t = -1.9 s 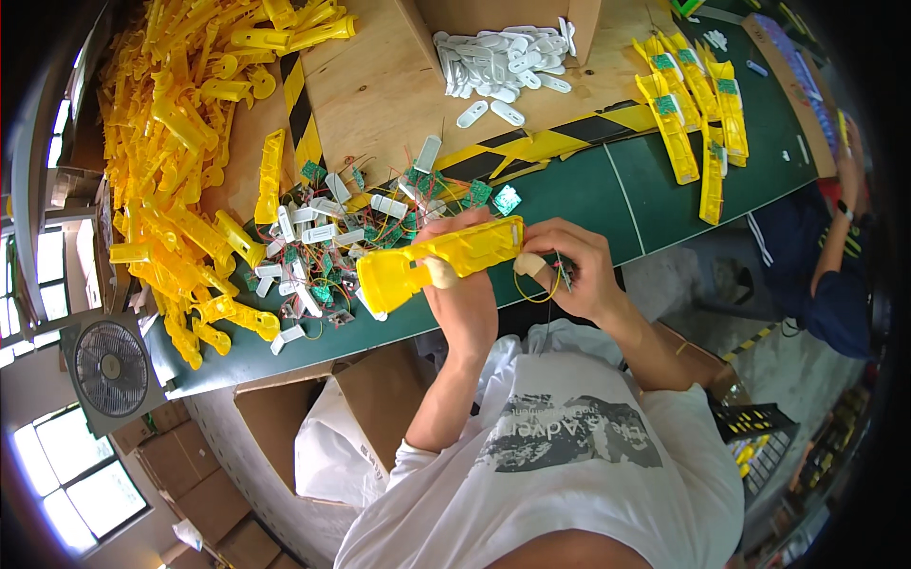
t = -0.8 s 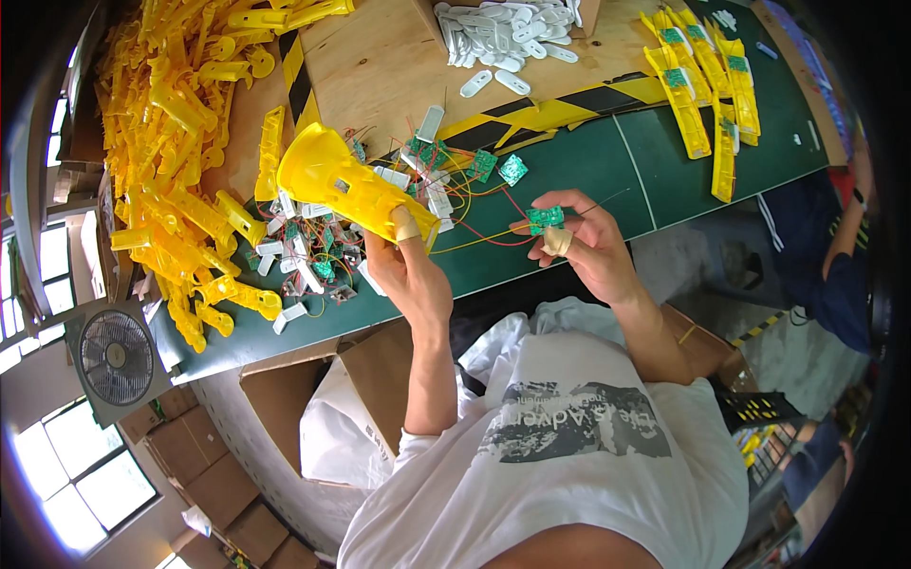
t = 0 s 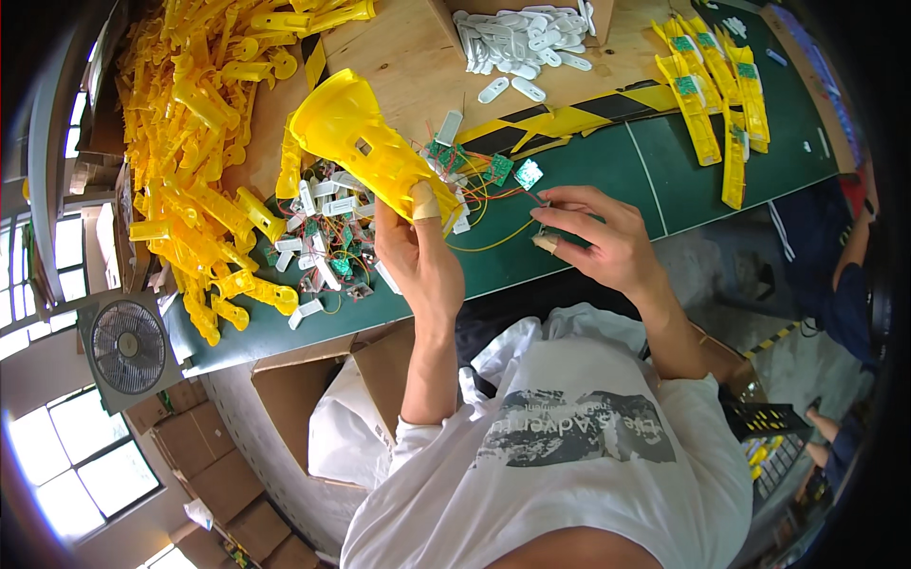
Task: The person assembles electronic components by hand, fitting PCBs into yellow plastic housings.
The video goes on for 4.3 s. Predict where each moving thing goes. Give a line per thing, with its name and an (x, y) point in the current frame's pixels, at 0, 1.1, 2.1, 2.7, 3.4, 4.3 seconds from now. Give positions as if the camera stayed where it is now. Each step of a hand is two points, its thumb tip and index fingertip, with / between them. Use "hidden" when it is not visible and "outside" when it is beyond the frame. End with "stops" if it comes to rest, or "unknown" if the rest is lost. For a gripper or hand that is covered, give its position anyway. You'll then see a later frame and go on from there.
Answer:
yellow plastic housing: (373, 151) (382, 276) (376, 218) (477, 201) (457, 226) (494, 226)
green circuit board with wires: (545, 216) (568, 182) (515, 210) (510, 209) (488, 208) hidden
left hand: (414, 187)/(421, 175) (430, 256)/(437, 217) (415, 233)/(422, 213) (489, 239)/(491, 215) (445, 253)/(473, 251) (491, 303)/(491, 288)
right hand: (549, 240)/(544, 212) (564, 203)/(581, 175) (539, 222)/(522, 164) (527, 209)/(514, 195) (504, 217)/(486, 195) (508, 194)/(489, 202)

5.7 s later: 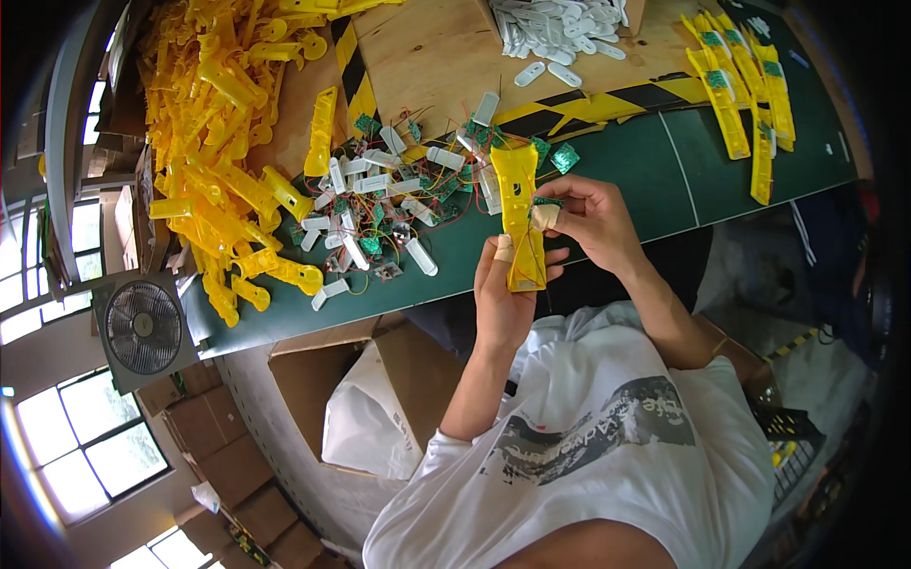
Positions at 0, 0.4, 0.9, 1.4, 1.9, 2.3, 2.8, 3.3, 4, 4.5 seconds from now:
yellow plastic housing: (520, 216) (508, 214) (518, 234) (520, 236) (529, 238) (531, 240) (535, 240) (534, 242) (535, 240) (507, 223)
green circuit board with wires: (545, 208) (547, 201) (527, 225) (525, 227) (533, 226) (535, 223) (539, 223) (534, 225) (530, 228) (496, 202)
left hand: (506, 241)/(525, 227) (491, 246)/(508, 225) (499, 244)/(520, 219) (504, 245)/(521, 221) (513, 249)/(527, 221) (513, 248)/(532, 228) (516, 247)/(535, 224) (522, 239)/(537, 242) (517, 238)/(541, 238) (489, 217)/(478, 181)
right hand: (541, 213)/(536, 196) (564, 198)/(545, 182) (543, 238)/(538, 225) (544, 231)/(537, 217) (549, 234)/(544, 219) (551, 226)/(547, 213) (554, 229)/(548, 217) (546, 231)/(550, 199) (550, 238)/(542, 186) (580, 87)/(578, 70)

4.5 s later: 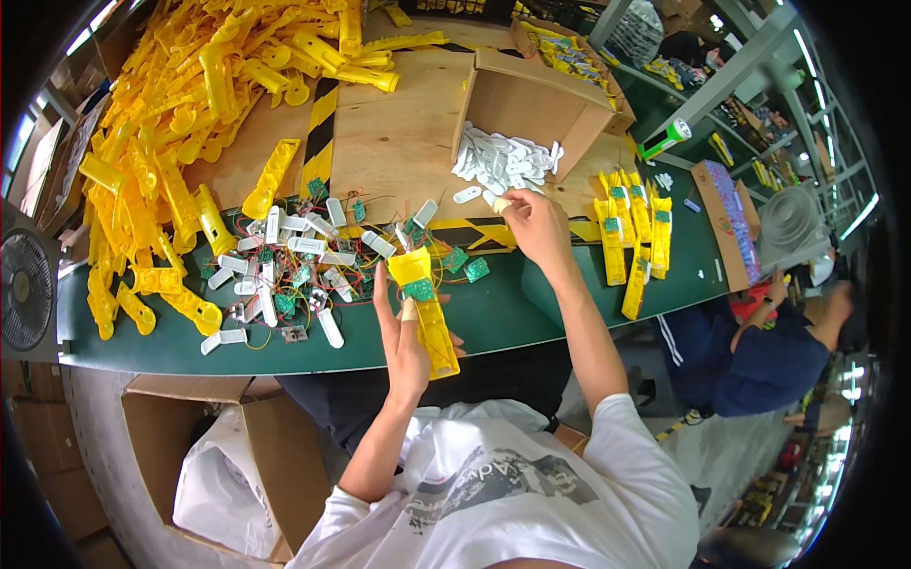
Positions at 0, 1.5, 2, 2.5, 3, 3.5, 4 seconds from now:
yellow plastic housing: (424, 310) (426, 310) (436, 311) (435, 312) (439, 311) (469, 305) (686, 240)
green circuit board with wires: (419, 290) (423, 293) (436, 302) (436, 304) (440, 303) (473, 298) (692, 231)
white oval plastic piece: (494, 201) (458, 300) (451, 300) (447, 301) (454, 298) (489, 297) (699, 240)
left hand: (412, 302)/(405, 270) (442, 307)/(426, 281) (436, 307)/(439, 291) (440, 309)/(438, 294) (443, 312)/(442, 293) (470, 310)/(476, 286) (485, 367)/(480, 311)
right hand: (504, 214)/(507, 199) (455, 321)/(449, 295) (454, 313)/(448, 284) (459, 329)/(447, 285) (460, 327)/(455, 286) (493, 322)/(492, 285) (668, 235)/(685, 233)

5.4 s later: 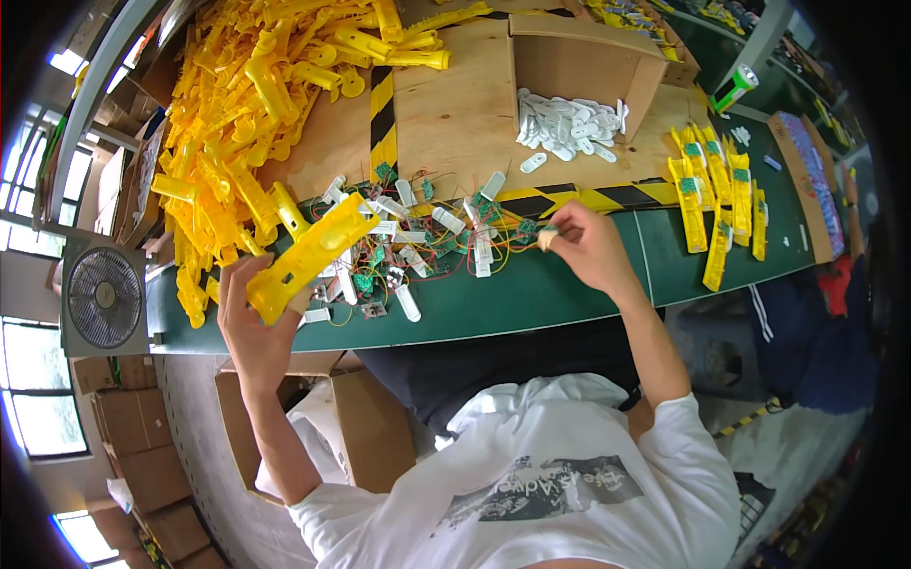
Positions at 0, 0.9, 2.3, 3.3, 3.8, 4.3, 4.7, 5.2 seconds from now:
yellow plastic housing: (312, 256) (543, 431) (481, 285) (417, 224) (492, 240) (419, 226) (386, 234) (435, 232)
green circuit board with wires: (548, 235) hidden hidden (518, 311) (525, 258) (576, 258) (556, 289) (543, 296)
left hand: (295, 292)/(269, 255) (541, 437)/(554, 423) (469, 283)/(449, 250) (432, 224)/(403, 212) (463, 237)/(427, 205) (456, 221)/(422, 208) (419, 228)/(388, 217) (451, 253)/(421, 213)
right hand: (551, 234)/(562, 224) (592, 235)/(606, 191) (523, 280)/(514, 259) (562, 249)/(525, 256) (524, 277)/(520, 253) (560, 268)/(564, 246) (551, 297)/(551, 278) (555, 288)/(540, 268)

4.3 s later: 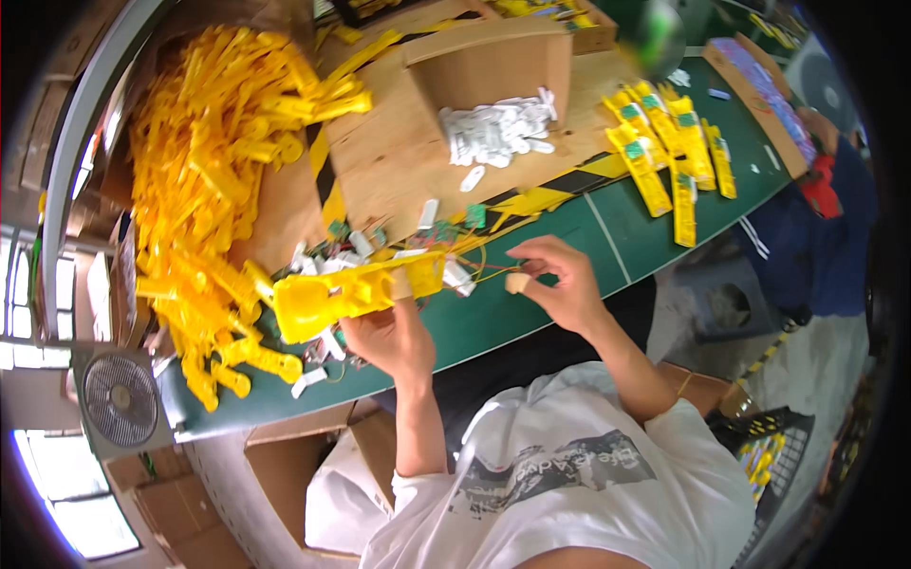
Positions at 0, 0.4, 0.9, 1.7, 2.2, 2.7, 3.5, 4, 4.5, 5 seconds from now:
yellow plastic housing: (359, 293) (333, 307) (377, 290) (467, 332) (475, 331) (479, 328) (491, 314) (475, 313) stops
green circuit board with wires: (528, 266) (515, 302) (505, 313) (473, 316) (474, 320) (480, 316) (489, 301) (463, 293) stops
left hand: (395, 274)/(362, 271) (366, 289)/(337, 286) (404, 301)/(366, 273) (441, 331)/(432, 295) (444, 331)/(451, 298) (450, 325)/(469, 302) (478, 307)/(487, 294) (463, 303)/(445, 275) (468, 298)/(431, 271) (478, 307)/(443, 272)
right hand: (516, 280)/(513, 258) (514, 312)/(509, 293) (514, 302)/(497, 286) (489, 316)/(481, 306) (489, 318)/(481, 309) (494, 315)/(488, 308) (500, 305)/(495, 276) (538, 147)/(540, 139) (498, 312)/(493, 300) (488, 309)/(474, 292)

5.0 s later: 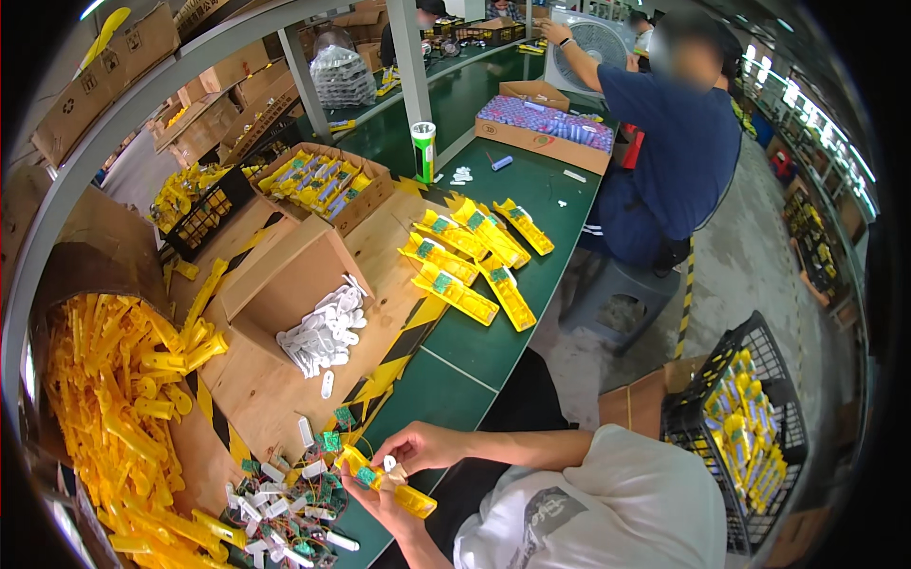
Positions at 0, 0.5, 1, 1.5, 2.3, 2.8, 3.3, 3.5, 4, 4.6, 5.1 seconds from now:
yellow plastic housing: (384, 482) (387, 476) (390, 488) (353, 495) (365, 480) (371, 475) (359, 484) (358, 481) (410, 448) (455, 282) (436, 303)
green circuit board with wires: (367, 475) (371, 467) (374, 480) (345, 489) (358, 472) (367, 468) (352, 478) (352, 477) (406, 447) (448, 277) (421, 295)
white oval plastic piece: (389, 464) (386, 457) (392, 477) (399, 448) (396, 454) (402, 455) (394, 457) (401, 453) hidden hidden hidden
left hand: (387, 476)/(347, 461) (370, 473)/(348, 459) (375, 483)/(364, 470) (391, 460)/(381, 450) (387, 462)/(384, 457) (397, 464)/(389, 457) (389, 465)/(382, 457) (398, 461)/(389, 451) (423, 472)/(397, 434) (430, 562)/(422, 545) outside
right hand: (395, 475)/(377, 467) (390, 464)/(375, 449) (397, 477)/(383, 463) (411, 455)/(389, 440) (410, 464)/(394, 448) (415, 467)/(398, 446) (411, 466)/(391, 450) (421, 459)/(397, 447) (447, 452)/(420, 415) (470, 256)/(470, 231) (306, 428)/(319, 416)

